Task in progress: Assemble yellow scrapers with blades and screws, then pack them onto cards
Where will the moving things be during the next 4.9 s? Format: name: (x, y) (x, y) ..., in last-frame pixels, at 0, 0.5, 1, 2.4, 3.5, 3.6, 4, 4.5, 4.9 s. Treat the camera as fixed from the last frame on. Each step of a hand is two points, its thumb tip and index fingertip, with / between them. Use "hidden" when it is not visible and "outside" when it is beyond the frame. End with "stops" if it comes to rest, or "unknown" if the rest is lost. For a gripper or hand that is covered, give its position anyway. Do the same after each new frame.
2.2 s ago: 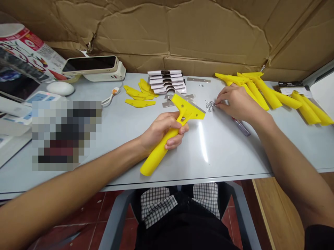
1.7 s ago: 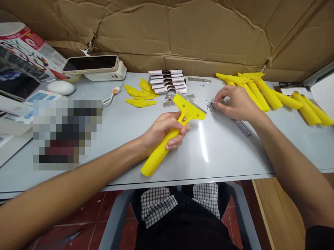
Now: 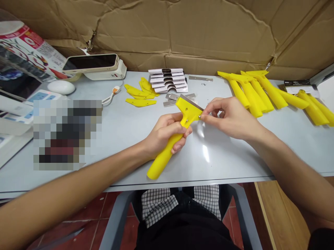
yellow scraper with blade: (176, 136) (171, 131) (171, 132) (172, 132) (172, 132) (172, 132) (171, 131) stops
clear purple-handled screwdriver: (246, 127) (246, 127) (246, 127) (246, 127) (246, 127) (246, 127) (246, 127) (238, 121) (236, 113)
small metal screw: (200, 117) (196, 110) (196, 110) (197, 113) (197, 114) (197, 113) (196, 110) stops
left hand: (190, 132)/(185, 130) (179, 120)/(177, 116) (179, 121)/(178, 116) (181, 122)/(180, 118) (182, 122)/(179, 120) (182, 122)/(180, 119) (179, 121)/(177, 117) stops
right hand: (201, 120)/(202, 121) (204, 110)/(200, 107) (206, 111)/(196, 113) (211, 112)/(198, 117) (209, 114)/(200, 119) (209, 115)/(199, 118) (228, 100)/(222, 100) (236, 127)/(239, 121) (233, 117)/(234, 115)

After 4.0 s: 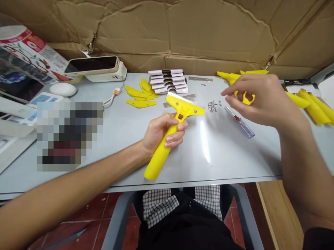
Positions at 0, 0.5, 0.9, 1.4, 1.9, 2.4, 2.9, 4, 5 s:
clear purple-handled screwdriver: (241, 122) (239, 120) (236, 113) (222, 114) (223, 112) (223, 109) (223, 109) (228, 103) (227, 102)
right hand: (228, 100)/(221, 100) (236, 127)/(239, 120) (233, 117)/(234, 115) (224, 119)/(215, 118) (222, 116)/(215, 116) (224, 110)/(214, 111) (223, 111)/(213, 112) (226, 104)/(230, 103) (231, 100)/(236, 100)

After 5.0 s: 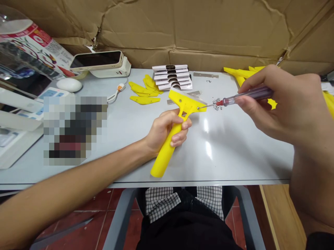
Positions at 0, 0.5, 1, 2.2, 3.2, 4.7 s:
right hand: (241, 97)/(246, 97) (236, 105)/(240, 100) (242, 109)/(240, 97) (239, 111)/(238, 98) (238, 104)/(249, 109) (239, 110)/(235, 95)

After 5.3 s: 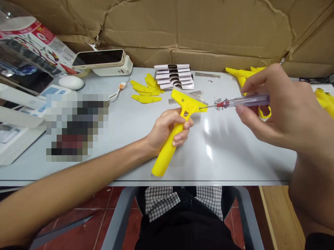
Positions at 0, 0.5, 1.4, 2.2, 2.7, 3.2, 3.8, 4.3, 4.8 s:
yellow scraper with blade: (177, 130) (177, 130) (180, 128) (186, 127) (179, 122) (187, 120) (187, 123) (189, 124) (189, 125)
clear purple-handled screwdriver: (235, 103) (235, 104) (236, 105) (241, 111) (243, 113) (245, 111) (243, 111) hidden hidden
small metal screw: (199, 108) (200, 110) (202, 105) (200, 100) (200, 98) hidden hidden hidden hidden
left hand: (189, 121)/(185, 124) (189, 121)/(185, 125) (193, 114)/(192, 114) (199, 108)/(196, 110) (189, 99)/(189, 106) (192, 109)/(184, 99) (191, 110)/(195, 108) (195, 113)/(198, 112) (196, 115)/(195, 117)
right hand: (239, 110)/(239, 97) (240, 106)/(241, 104) (240, 110)/(235, 108) unknown

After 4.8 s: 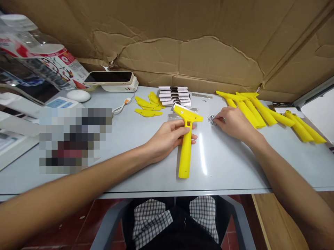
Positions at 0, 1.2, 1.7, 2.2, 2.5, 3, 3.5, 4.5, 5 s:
yellow scraper with blade: (187, 137) (188, 139) (190, 141) (190, 144) (190, 145) (190, 144) (190, 145) (186, 136) (183, 133)
small metal screw: (214, 120) (213, 117) (206, 120) (204, 124) (205, 124) (205, 126) (205, 125) hidden hidden
left hand: (193, 128)/(192, 130) (195, 131)/(201, 125) (198, 133)/(202, 131) (203, 137)/(203, 136) (202, 137)/(203, 136) (201, 137)/(202, 136) (200, 136)/(202, 136) (192, 126)/(192, 121) (189, 133)/(193, 118)
right hand: (215, 121)/(215, 125) (212, 118)/(215, 120) (209, 123)/(208, 124) (206, 125)/(204, 127) (206, 125)/(205, 126) (208, 126)/(208, 128) (208, 126)/(207, 128) (208, 124)/(213, 114) (205, 125)/(209, 117)

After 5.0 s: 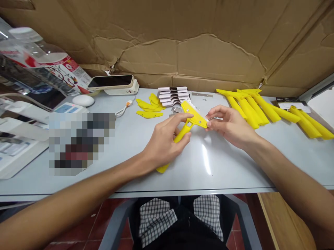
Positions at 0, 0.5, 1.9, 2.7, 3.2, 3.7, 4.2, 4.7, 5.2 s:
yellow scraper with blade: (183, 133) (181, 137) (185, 137) (184, 141) (187, 149) (188, 150) (187, 150) (187, 151) (186, 141)
small metal screw: hidden hidden (217, 130) (213, 129) (205, 127) (201, 129) (201, 129) (202, 129) (192, 118)
left hand: (189, 133)/(192, 117) (189, 135)/(197, 123) (191, 126)/(192, 120) (193, 130)/(193, 127) (198, 138)/(197, 133) (199, 139)/(197, 134) (199, 139)/(198, 134) (200, 140)/(200, 135) (193, 128)/(192, 123)
right hand: (205, 125)/(209, 116) (202, 128)/(208, 119) (224, 132)/(218, 131) (221, 132)/(218, 136) (209, 127)/(213, 127) (206, 128)/(208, 130) (206, 128)/(207, 129) (204, 128)/(208, 128) (220, 130)/(225, 124)

